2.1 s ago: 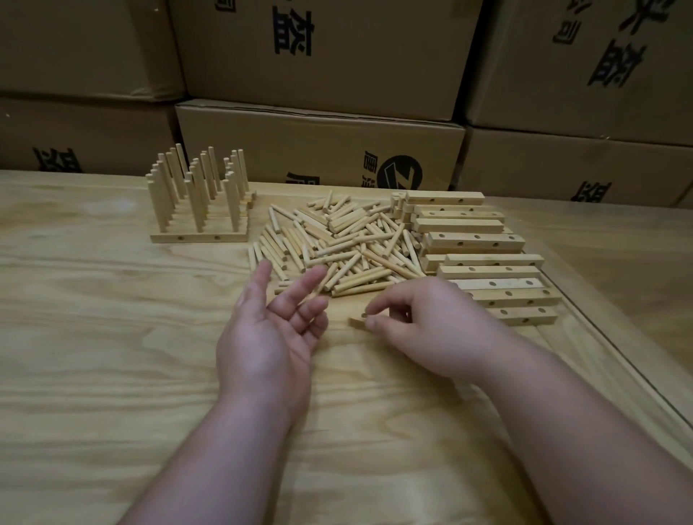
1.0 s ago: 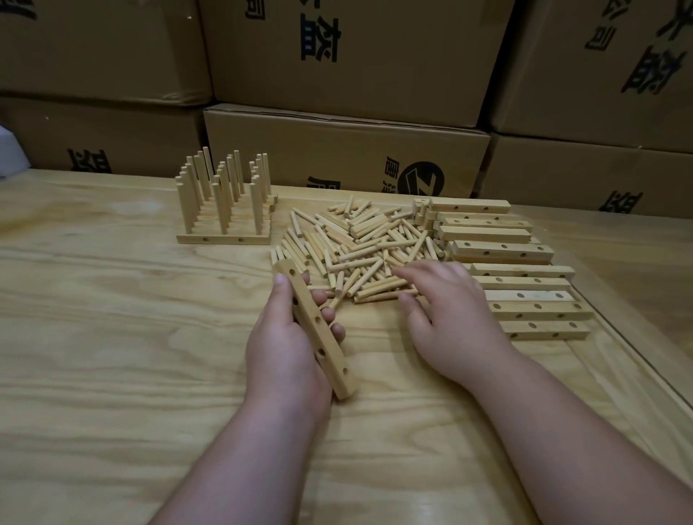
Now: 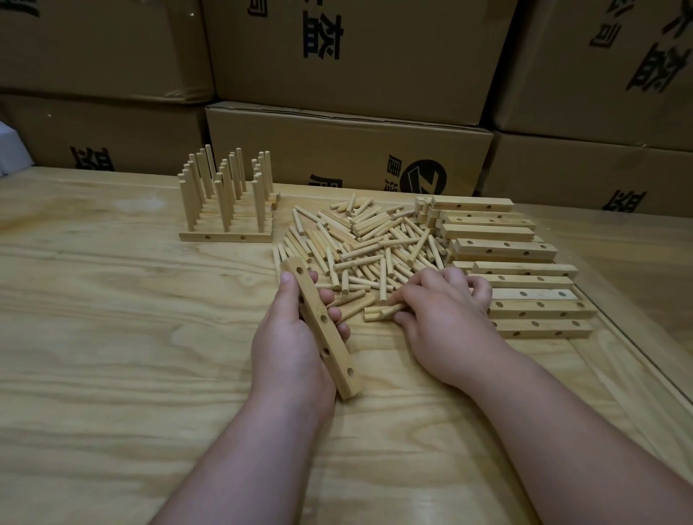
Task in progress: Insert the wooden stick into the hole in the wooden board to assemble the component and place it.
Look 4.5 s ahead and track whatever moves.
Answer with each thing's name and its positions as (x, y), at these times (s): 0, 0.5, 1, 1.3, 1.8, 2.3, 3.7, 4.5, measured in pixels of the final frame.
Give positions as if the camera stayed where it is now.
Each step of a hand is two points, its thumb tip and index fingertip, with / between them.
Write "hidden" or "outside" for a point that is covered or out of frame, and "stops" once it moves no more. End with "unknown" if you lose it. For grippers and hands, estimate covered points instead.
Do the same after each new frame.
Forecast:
wooden bar with holes: (322, 328) (322, 328) (326, 329) (357, 340) (356, 340) (357, 345) (359, 355) (357, 369)
wooden dowel stick: (384, 314) (386, 314) (387, 282) (375, 289) (409, 266) (410, 280) (408, 284) (404, 296)
wooden dowel stick: (390, 310) (398, 311) (409, 292) hidden hidden hidden hidden hidden
wooden dowel stick: (375, 310) (375, 316) (377, 279) (377, 308) (376, 373) (377, 375) (376, 384) (373, 393)
left hand: (290, 268)/(322, 271) (289, 268)/(323, 270) (299, 267)/(332, 274) (337, 272)/(379, 283) (346, 271)/(378, 281) (360, 275)/(377, 289) (352, 267)/(378, 301) (351, 264)/(379, 297)
right hand: (393, 306)/(387, 296) (397, 309)/(391, 304) (404, 286)/(392, 279) (380, 304)/(361, 282) (405, 273)/(401, 280) (402, 285)/(400, 282) (393, 283)/(396, 296) (380, 300)/(383, 317)

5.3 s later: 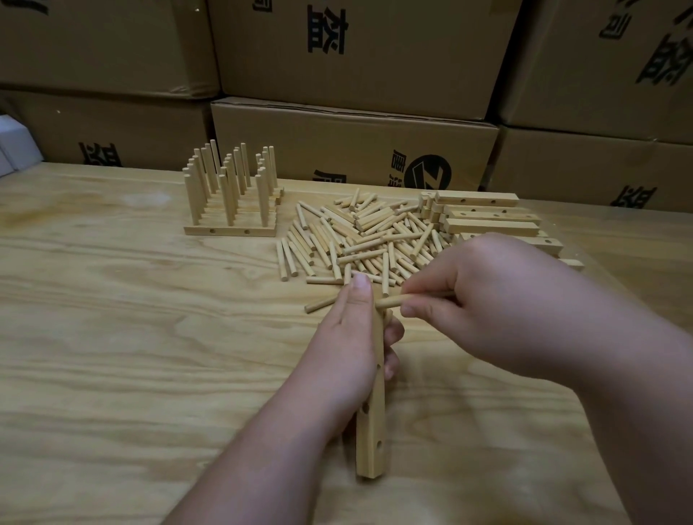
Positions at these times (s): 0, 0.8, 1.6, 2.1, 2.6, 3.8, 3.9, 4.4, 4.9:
wooden bar with holes: (372, 381) (372, 381) (371, 391) (369, 391) (366, 374) (352, 351) (351, 352) stops
wooden dowel stick: (406, 299) (391, 299) (387, 309) (386, 309) (404, 286) (369, 257) (369, 258) (351, 253) (350, 256)
wooden dowel stick: hidden hidden hidden hidden hidden (383, 294) (380, 298) (376, 304) (372, 314)
left hand: (363, 269)/(396, 306) (353, 268)/(389, 309) (364, 279)/(390, 317) (363, 279)/(390, 319) (345, 266)/(381, 305) (310, 259)/(357, 289) (308, 259)/(355, 287) (300, 265)/(347, 288) (297, 265)/(346, 287)
right hand: (395, 298)/(402, 318) (384, 291)/(389, 320) (387, 300)/(395, 334) (385, 300)/(396, 338) (405, 214)/(383, 265) (411, 248)/(415, 258) (401, 257)/(409, 264) (396, 264)/(405, 267) (387, 288)/(410, 283)

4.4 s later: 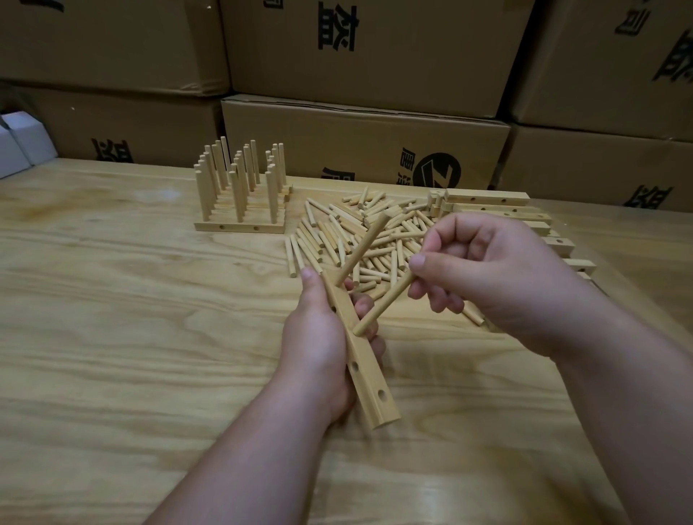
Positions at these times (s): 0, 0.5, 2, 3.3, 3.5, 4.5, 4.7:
wooden bar with holes: (358, 347) (354, 350) (351, 352) (345, 338) (342, 335) (333, 333) (334, 333)
wooden dowel stick: (361, 250) (360, 253) (369, 260) (317, 236) (315, 236) (338, 247) (337, 247)
wooden dowel stick: (386, 301) (382, 310) (385, 315) (346, 275) (349, 274) (370, 296) (371, 297)
wooden dowel stick: hidden hidden hidden (364, 336) (366, 317) (406, 353) (401, 355)
left hand: (310, 261)/(356, 285) (307, 261)/(355, 283) (310, 256)/(355, 280) (292, 256)/(333, 281) (286, 259)/(329, 272) (288, 254)/(325, 258) (287, 255)/(324, 259)
right hand: (407, 261)/(416, 264) (398, 285)/(421, 280) (406, 280)/(433, 317) (353, 346)/(341, 368) (378, 335)/(368, 346) (425, 321)/(420, 330) (417, 318)/(406, 321)

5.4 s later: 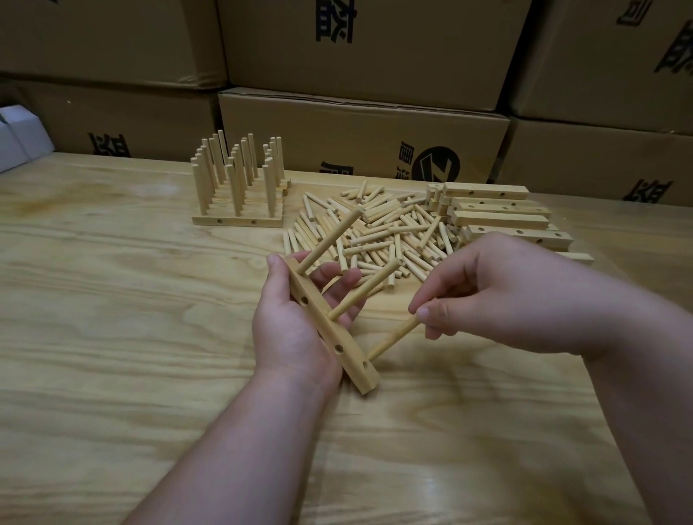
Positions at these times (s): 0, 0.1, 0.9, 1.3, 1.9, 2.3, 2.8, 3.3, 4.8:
wooden dowel stick: (395, 338) (394, 339) (400, 343) (388, 341) (394, 343) (388, 343) (387, 352) (390, 358) hidden
left hand: (279, 251)/(318, 254) (279, 251)/(318, 254) (276, 251)/(314, 254) (274, 250)/(313, 254) (273, 250)/(307, 256) (265, 252)/(302, 258) (268, 249)/(305, 261) (277, 250)/(312, 260) unknown
right hand: (411, 310)/(406, 316) (411, 307)/(402, 309) (413, 311)/(409, 321) (407, 308)/(401, 316) (408, 332)/(393, 324) (408, 323)/(399, 323) (405, 330)/(412, 346) (406, 331)/(414, 348) unknown

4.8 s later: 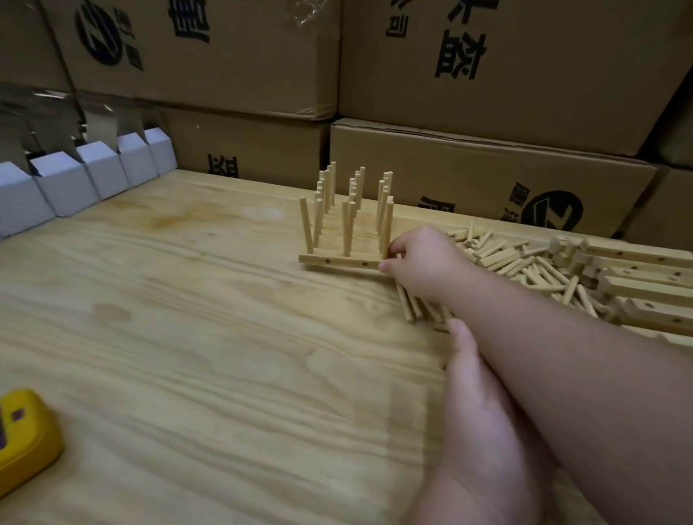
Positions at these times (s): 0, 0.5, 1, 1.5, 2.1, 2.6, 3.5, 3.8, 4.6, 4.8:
wooden bar with holes: hidden hidden hidden outside (692, 412) (608, 419) (485, 370) (469, 376) (486, 398) (487, 402)
wooden dowel stick: hidden hidden hidden hidden (679, 423) (679, 423) (679, 423) (649, 416) (681, 408) (687, 414)

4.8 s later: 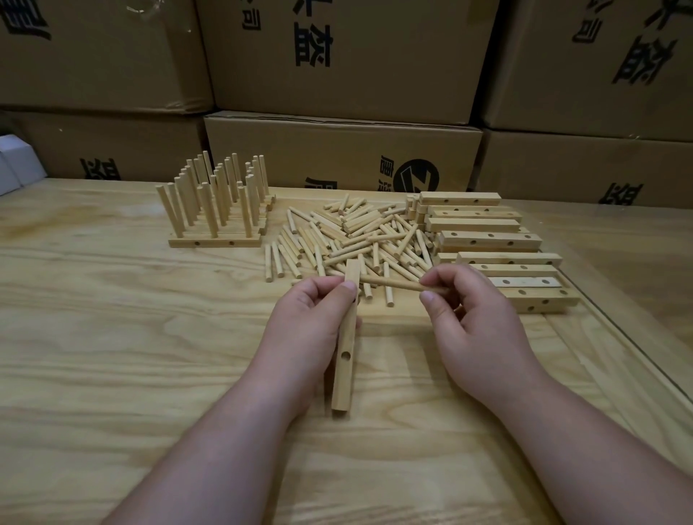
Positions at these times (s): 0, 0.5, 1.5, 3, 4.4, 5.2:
wooden bar with holes: (346, 336) (349, 344) (336, 361) (340, 379) (316, 324) (323, 323)
wooden dowel stick: (395, 284) (402, 286) (388, 287) (397, 309) (351, 234) (358, 240)
wooden dowel stick: (388, 286) (388, 286) (388, 286) (388, 286) (388, 286) (417, 366)
left hand: (351, 279)/(353, 282) (363, 287)/(366, 290) (327, 262)/(359, 297) (362, 272)/(378, 310) (303, 254)/(342, 275) (312, 255)/(349, 279)
right hand: (423, 296)/(419, 285) (432, 285)/(425, 286) (422, 292)/(414, 291) (396, 287)/(393, 315) (397, 308)/(385, 281) (420, 344)/(378, 341)

